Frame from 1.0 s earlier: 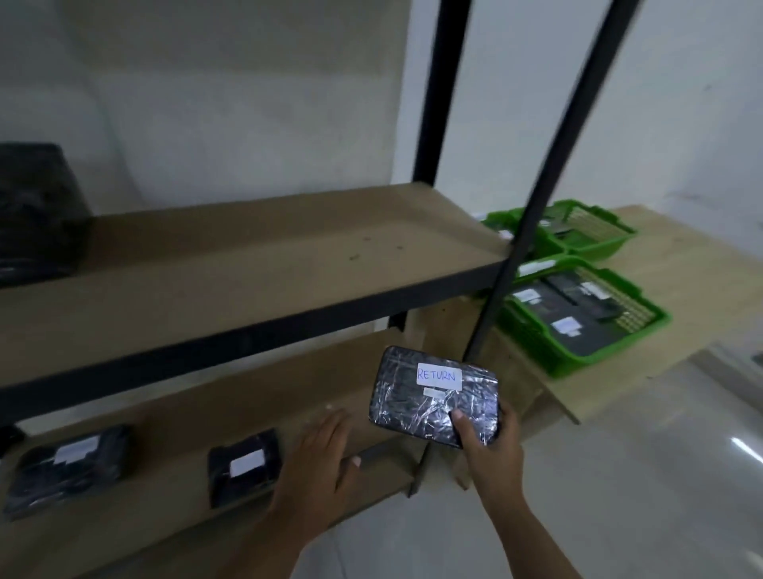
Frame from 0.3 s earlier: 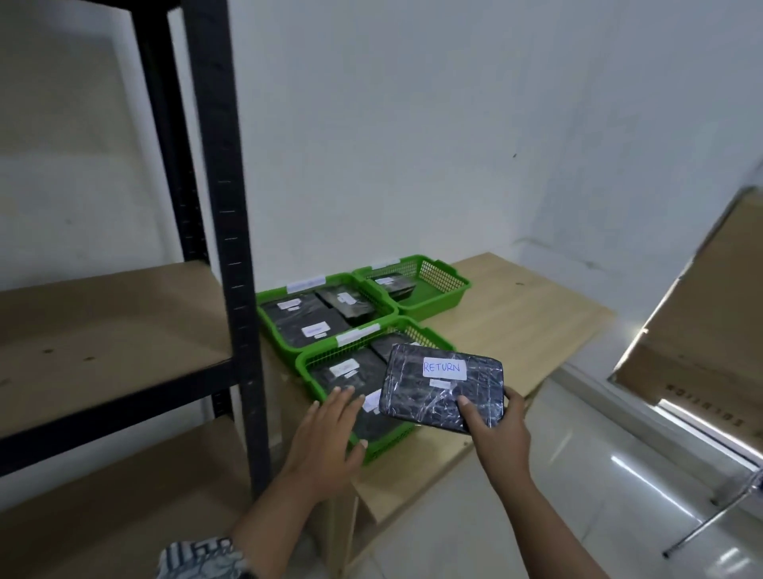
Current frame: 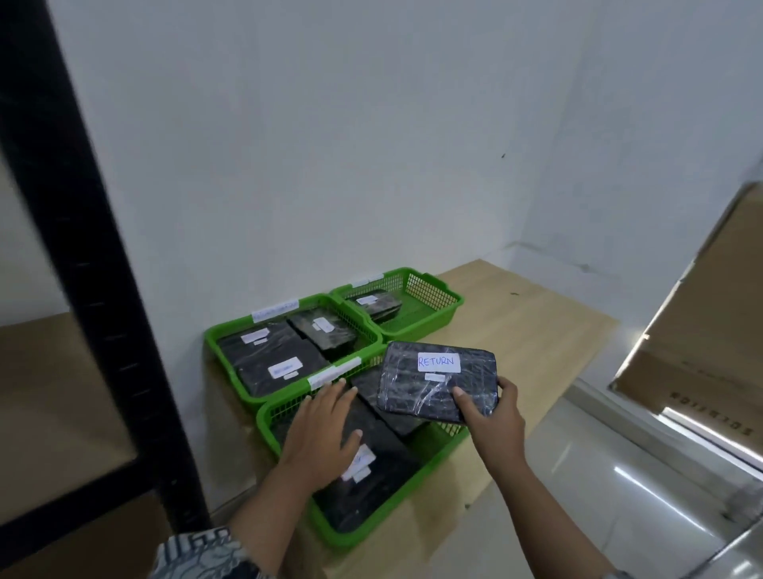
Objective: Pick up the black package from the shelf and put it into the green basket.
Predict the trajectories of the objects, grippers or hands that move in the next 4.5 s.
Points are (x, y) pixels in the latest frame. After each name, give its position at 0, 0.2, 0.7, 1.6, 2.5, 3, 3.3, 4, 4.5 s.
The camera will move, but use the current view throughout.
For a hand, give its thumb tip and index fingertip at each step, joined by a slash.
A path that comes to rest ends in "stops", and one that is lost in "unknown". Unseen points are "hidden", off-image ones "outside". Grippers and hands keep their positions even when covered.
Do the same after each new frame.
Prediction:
black wrapped package with RETURN label: (438, 382) (429, 338) (419, 297) (397, 320) stops
left hand: (360, 424)/(353, 384) (366, 375)/(360, 342) (375, 333)/(365, 308) (380, 317)/(360, 310) (369, 341)/(338, 324) (294, 566)/(259, 542) outside unknown
right hand: (456, 386)/(490, 374) (446, 341)/(475, 333) (431, 297)/(447, 295) (404, 317)/(416, 320) (377, 330)/(371, 314) (305, 543)/(287, 499) outside outside outside

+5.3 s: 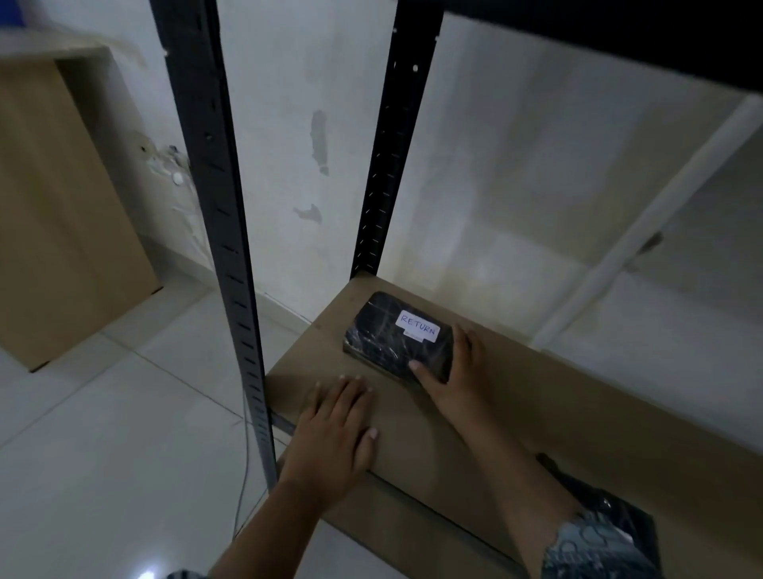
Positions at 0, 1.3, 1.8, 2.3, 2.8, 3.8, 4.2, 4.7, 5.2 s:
black wrapped package with RETURN label: (398, 338) (539, 508) hidden hidden hidden hidden hidden outside outside
left hand: (372, 427)/(366, 397) outside/(397, 490) unknown
right hand: (411, 360)/(455, 319) (576, 537)/(615, 473) unknown

